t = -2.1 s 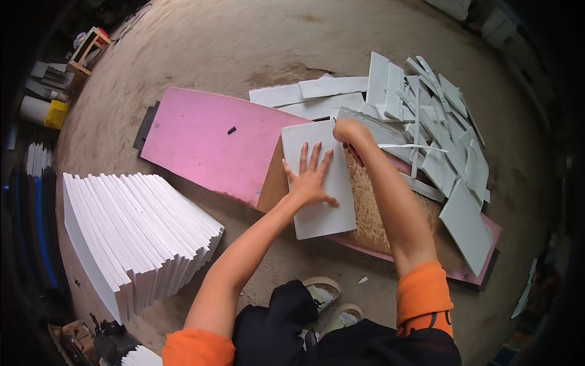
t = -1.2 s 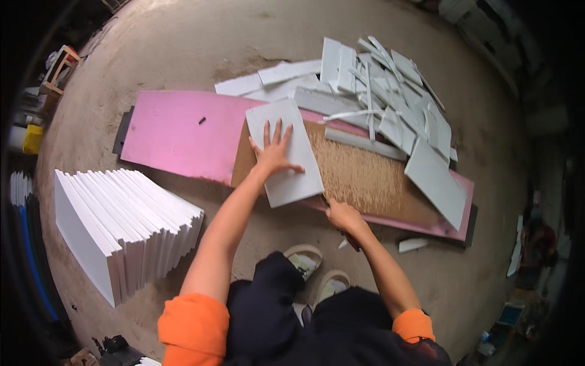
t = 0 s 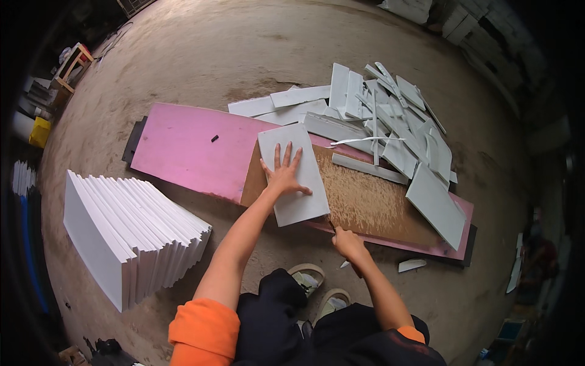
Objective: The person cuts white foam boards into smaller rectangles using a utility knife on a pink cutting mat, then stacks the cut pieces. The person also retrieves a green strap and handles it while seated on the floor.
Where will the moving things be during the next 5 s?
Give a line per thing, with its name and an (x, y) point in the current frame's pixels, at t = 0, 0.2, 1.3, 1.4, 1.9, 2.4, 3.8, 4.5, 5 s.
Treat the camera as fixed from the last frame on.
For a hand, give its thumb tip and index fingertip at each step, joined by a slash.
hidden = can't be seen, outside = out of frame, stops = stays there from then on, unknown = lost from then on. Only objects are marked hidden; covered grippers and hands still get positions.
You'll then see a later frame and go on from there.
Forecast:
red utility knife: (346, 245) (354, 230) (412, 195) (416, 203) (424, 194) (425, 200) (393, 190) (388, 196) (383, 200)
white rectangular template board: (293, 174) (291, 175) (262, 170) stops
white foam board: hidden hidden (353, 168) (360, 174) (401, 174) (406, 178) (352, 183) (352, 188) (350, 188)
left hand: (308, 196)/(299, 150) (307, 181)/(296, 150) (333, 102)/(326, 86) (352, 114)/(348, 97) (409, 167)/(407, 153) (407, 169)/(412, 157) (380, 151)/(380, 140) (382, 155)/(378, 143) (386, 162)/(378, 142)
right hand: (335, 234)/(339, 232) (342, 210)/(345, 215) (402, 184)/(413, 173) (409, 191)/(418, 183) (420, 197)/(420, 197) (421, 202)/(423, 206) (393, 171)/(385, 180) (385, 168)/(381, 172) (380, 174)/(376, 180)

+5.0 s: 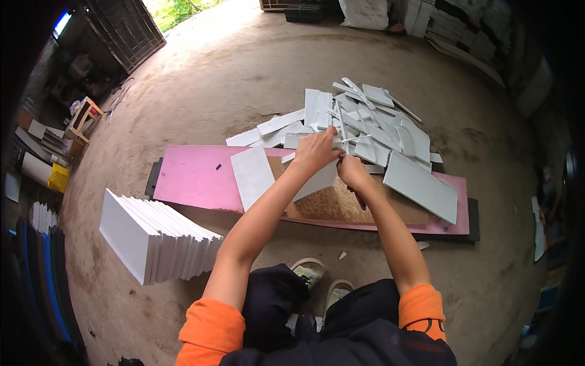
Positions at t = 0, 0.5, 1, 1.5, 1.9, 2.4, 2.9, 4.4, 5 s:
red utility knife: (353, 185) (346, 203) (343, 219) (364, 205) (335, 188) (302, 242) hidden (351, 197) (428, 232)
white foam board: (316, 177) (317, 172) (315, 167) (305, 126) (262, 145) (195, 135) (122, 227) (123, 233) (123, 233)
left hand: (338, 150)/(331, 137) (337, 146)/(331, 138) (332, 141)/(324, 134) (264, 131)/(254, 136) (253, 165)/(242, 164) (191, 182)/(171, 170) (141, 261)/(129, 258) (310, 170)/(310, 163) (384, 186)/(379, 169)
right hand: (342, 163)/(343, 170) (338, 187)/(338, 191) (334, 202)/(336, 207) (356, 190)/(359, 193) (334, 195)/(341, 184) (244, 129)/(248, 118) (137, 204)/(135, 189) (356, 208)/(360, 195) (424, 239)/(430, 236)

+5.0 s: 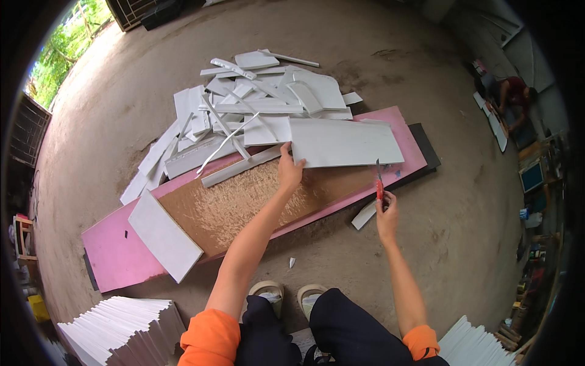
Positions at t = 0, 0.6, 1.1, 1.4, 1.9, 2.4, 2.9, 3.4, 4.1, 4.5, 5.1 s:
red utility knife: (379, 188) (292, 179) (278, 184) (270, 187) (330, 165) (327, 176) stops
white rectangular template board: (165, 235) (165, 235) (163, 230) (144, 209) (223, 208) (225, 215) (226, 213) (228, 214) (229, 213) (228, 212) (225, 209)
long white foam board: (346, 143) (246, 198) (241, 201) (241, 201) (241, 201) (241, 201) (275, 169) stops
left hand: (303, 161)/(288, 144) (209, 243)/(191, 228) (186, 256)/(174, 269) (129, 251)/(128, 253) (178, 227)/(175, 220) (186, 231)/(180, 227) (199, 244)/(186, 234) (200, 250)/(189, 234) (213, 258)/(196, 238) (209, 257)/(195, 236) (250, 232)/(224, 201)
right hand: (378, 200)/(385, 193) (295, 190)/(300, 180) unknown

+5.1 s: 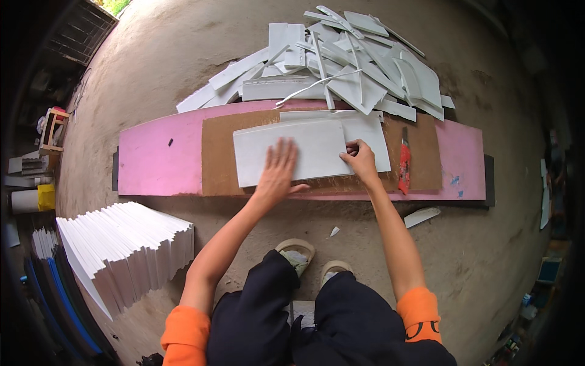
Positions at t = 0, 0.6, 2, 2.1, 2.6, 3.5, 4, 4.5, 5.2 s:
red utility knife: (404, 163) (405, 152) (347, 142) (350, 149) (355, 197) (347, 135) (347, 141) (357, 206) (419, 175)
white rectangular template board: (292, 153) (290, 150) (290, 150) (290, 150) (290, 150) (290, 150) (290, 150) (290, 150) (279, 154)
left hand: (308, 186)/(296, 144) (336, 179)/(337, 140) (341, 179)/(333, 133) (340, 177)/(333, 131) unknown
right hand: (341, 154)/(347, 146) (399, 161)/(415, 151) (344, 141)/(349, 139) (346, 149)/(350, 147) (354, 198)/(359, 196) (346, 139)/(352, 136) (343, 142)/(348, 140) (352, 199)/(357, 194) (413, 154)/(410, 163)

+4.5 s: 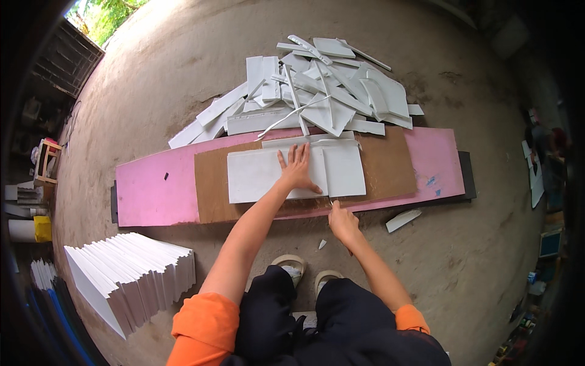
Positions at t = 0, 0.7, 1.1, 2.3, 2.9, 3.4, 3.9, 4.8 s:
red utility knife: (338, 220) (383, 182) (380, 150) (335, 170) (328, 163) (324, 185) (349, 174) (422, 134)
white rectangular template board: (276, 175) (262, 182) (231, 179) (253, 167) (252, 170) (249, 174) (254, 167) (204, 204)
long white foam board: (338, 167) (331, 154) (319, 144) (302, 151) (278, 153) (256, 162) (253, 153) (188, 166)
white foam offcut: hidden hidden hidden hidden hidden (336, 150) (346, 128) (357, 84)
left hand: (319, 194)/(304, 145) (316, 170)/(309, 139) (328, 190)/(336, 153) (305, 158)/(304, 140) (309, 156)/(302, 141) (308, 164)/(305, 150) (311, 155)/(306, 136) (284, 174)/(274, 135)
right hand: (333, 213)/(337, 209) (375, 167)/(376, 175) (375, 121)/(370, 126) (332, 173)/(338, 172) (322, 158)/(329, 160) (315, 168)/(318, 170) (344, 165)/(344, 168) (409, 109)/(420, 112)

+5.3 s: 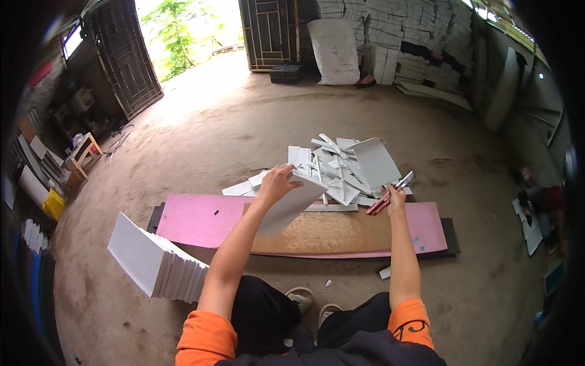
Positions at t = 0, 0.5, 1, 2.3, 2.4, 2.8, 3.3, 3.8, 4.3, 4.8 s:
red utility knife: (388, 196) (348, 211) (313, 217) (302, 224) (301, 224) (301, 225) (302, 225) (301, 225) (296, 224) (292, 208)
white rectangular template board: (291, 201) (313, 153) (280, 199) (276, 224) stops
long white foam board: (306, 180) (321, 164) hidden hidden hidden hidden hidden hidden hidden hidden
white foam offcut: (376, 164) (353, 181) stops
left hand: (300, 185)/(292, 170) (290, 177)/(284, 178) (264, 223)/(261, 222) (271, 240)/(260, 227) (270, 240)/(260, 228) (270, 241)/(259, 227) (272, 244)/(260, 226) (272, 245)/(260, 228) (286, 248)/(275, 220) (293, 252)/(280, 220)
right hand: (388, 185)/(391, 186) (349, 185)/(349, 190) (300, 208)/(303, 205) (295, 232)/(297, 221) (294, 232)/(297, 222) (294, 232)/(297, 222) (294, 232)/(297, 221) (294, 231)/(296, 220) (291, 233)/(294, 221) (286, 201)/(289, 199)

